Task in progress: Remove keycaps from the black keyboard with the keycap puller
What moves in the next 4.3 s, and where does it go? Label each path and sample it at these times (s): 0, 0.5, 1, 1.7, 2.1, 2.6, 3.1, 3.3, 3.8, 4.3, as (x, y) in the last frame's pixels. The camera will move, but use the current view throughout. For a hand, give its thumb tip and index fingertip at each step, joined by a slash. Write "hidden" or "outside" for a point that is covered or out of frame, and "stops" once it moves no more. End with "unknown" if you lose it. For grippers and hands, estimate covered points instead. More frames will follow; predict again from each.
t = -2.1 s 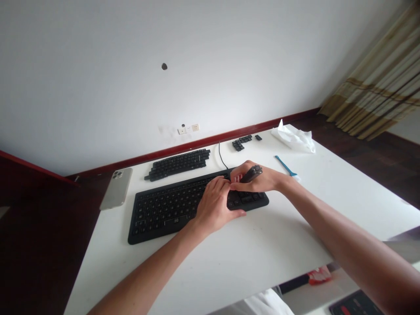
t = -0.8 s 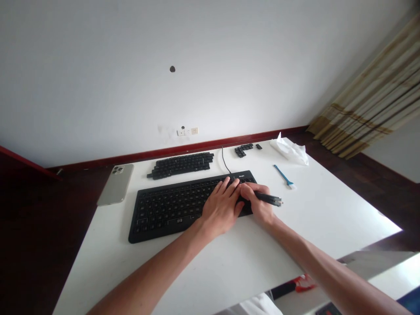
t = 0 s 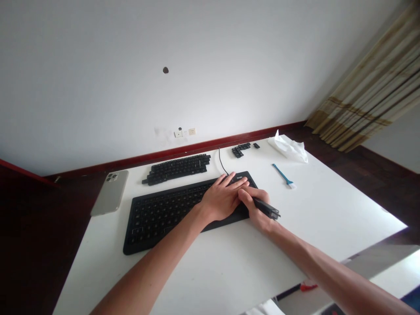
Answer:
black pen-shaped keycap puller tool: (265, 208) (270, 211) (274, 213) (252, 194) (265, 155) (261, 149) (257, 152) (256, 148) (247, 144) (254, 140)
black keycap: hidden hidden hidden (241, 196) (254, 167) (254, 162) (253, 161) (251, 156) (243, 152) hidden
left hand: (240, 196)/(251, 184) (241, 196)/(252, 185) (242, 195)/(252, 183) (227, 187)/(239, 172) (227, 187)/(239, 173) stops
right hand: (241, 191)/(243, 206) (241, 192)/(243, 207) (248, 190)/(249, 204) (242, 197)/(240, 194) (255, 165)/(255, 166) (256, 156)/(260, 159) (254, 158)/(257, 160) (252, 153)/(254, 156) (244, 149)/(246, 149) (247, 145)/(251, 149)

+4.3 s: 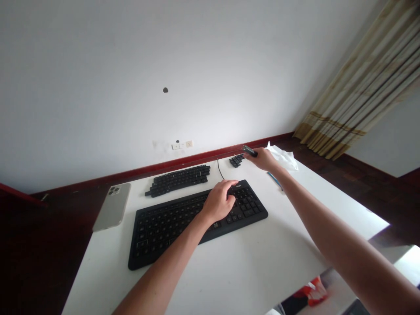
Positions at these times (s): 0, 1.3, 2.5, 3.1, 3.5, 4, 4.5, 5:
black pen-shaped keycap puller tool: (250, 151) (261, 174) (256, 182) (257, 186) (255, 186) (259, 188) (264, 193) (276, 196)
left hand: (230, 196)/(240, 184) (236, 204)/(247, 200) (234, 200)/(245, 201) (235, 202)/(242, 199) (231, 198)/(242, 182) (243, 204)/(246, 191) (247, 202)/(254, 191) (248, 200)/(253, 195)
right hand: (244, 156)/(247, 159) (247, 168)/(247, 187) (243, 186)/(246, 199) (240, 186)/(244, 199) (235, 186)/(237, 195) (240, 182)/(245, 197) (245, 185)/(249, 200) (255, 182)/(257, 199)

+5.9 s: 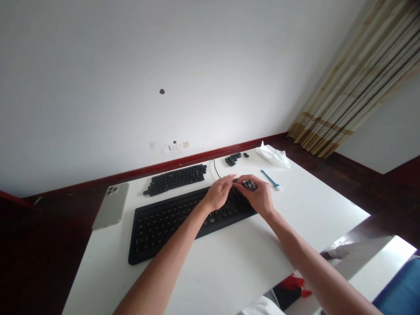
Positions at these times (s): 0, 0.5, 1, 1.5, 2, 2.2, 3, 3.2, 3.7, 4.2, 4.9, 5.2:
black pen-shaped keycap puller tool: (249, 185) (246, 162) (244, 163) (241, 165) (240, 164) (240, 164) (255, 157) (271, 156) (261, 172) (257, 172) stops
black keycap: (235, 180) (243, 165) hidden hidden hidden hidden hidden hidden hidden hidden hidden hidden
left hand: (233, 180)/(241, 181) (234, 186)/(241, 182) (233, 187)/(241, 182) (233, 189)/(241, 182) (233, 189)/(241, 182) (233, 189)/(242, 182) (235, 194)/(243, 189) (236, 198)/(244, 195) (236, 199)/(244, 195) (235, 195)/(241, 194) (235, 199)/(243, 196) (233, 200)/(243, 196)
right hand: (238, 183)/(240, 182) (245, 166)/(245, 164) (245, 166)/(244, 161) (245, 167)/(242, 160) (244, 167)/(241, 159) (244, 168)/(241, 158) (247, 156)/(245, 164) (261, 151)/(251, 164) (248, 168)/(245, 183) (244, 172)/(245, 186) (243, 175)/(246, 186) (242, 176)/(245, 187)

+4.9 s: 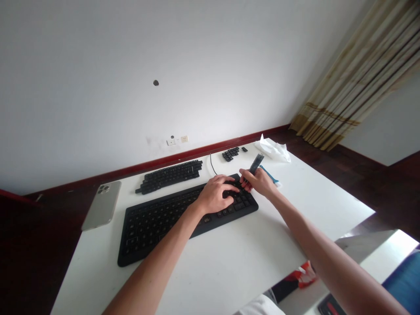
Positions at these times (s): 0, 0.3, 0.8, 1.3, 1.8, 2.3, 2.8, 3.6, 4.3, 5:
black pen-shaped keycap puller tool: (253, 168) (252, 168) (251, 171) (262, 205) (258, 195) (262, 190) (266, 193) (276, 189) (257, 173) (259, 170)
left hand: (230, 196)/(239, 193) (228, 198)/(239, 194) (230, 197)/(238, 192) (230, 197)/(237, 198) (230, 195)/(238, 179) (239, 198)/(241, 187) (245, 197)/(250, 183) (246, 194)/(249, 177) (235, 180)/(238, 166) (234, 184)/(240, 167)
right hand: (239, 171)/(242, 183) (238, 172)/(241, 184) (238, 178)/(241, 189) (243, 195)/(244, 203) (234, 189)/(233, 191) (240, 181)/(245, 195) (243, 182)/(248, 196) (259, 176)/(258, 184) (248, 179)/(250, 182) (253, 173)/(259, 180)

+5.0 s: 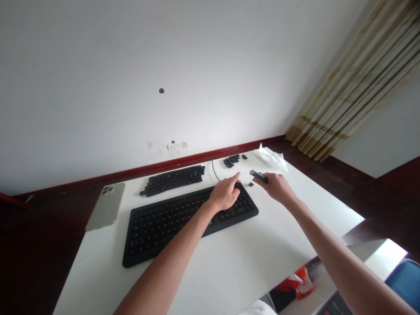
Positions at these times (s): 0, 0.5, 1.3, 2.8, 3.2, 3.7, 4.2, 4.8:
black pen-shaped keycap puller tool: (259, 177) (252, 173) hidden (243, 156) (267, 154) (261, 167) (254, 174) (249, 179)
left hand: (236, 189)/(241, 173) (237, 189)/(241, 173) (236, 190)/(241, 174) (236, 190)/(241, 174) (235, 190)/(242, 174) (232, 184)/(240, 175) (240, 223)/(236, 203) (240, 224)/(237, 204)
right hand: (253, 179)/(259, 186) (249, 176)/(251, 179) unknown

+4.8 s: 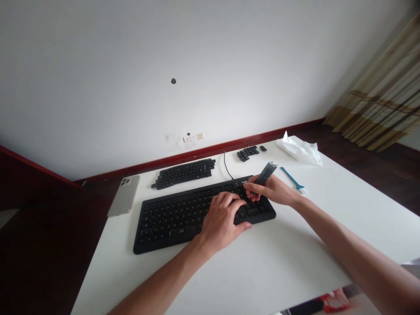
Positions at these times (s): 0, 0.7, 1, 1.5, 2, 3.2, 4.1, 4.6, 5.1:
black pen-shaped keycap puller tool: (263, 177) (263, 184) (259, 188) (279, 240) (261, 211) hidden (265, 156) (263, 154) (258, 152)
black keycap: hidden hidden hidden hidden hidden hidden (261, 170) (259, 167) (256, 161)
left hand: (251, 226)/(248, 204) (250, 224)/(247, 203) (250, 225)/(246, 206) (247, 218)/(246, 203) (243, 216)/(243, 196) (247, 207)/(257, 194) (236, 199)/(247, 185) stops
right hand: (244, 186)/(250, 194) (243, 194)/(248, 202) (239, 198)/(247, 206) (251, 223)/(248, 225) (236, 202)/(242, 216) unknown

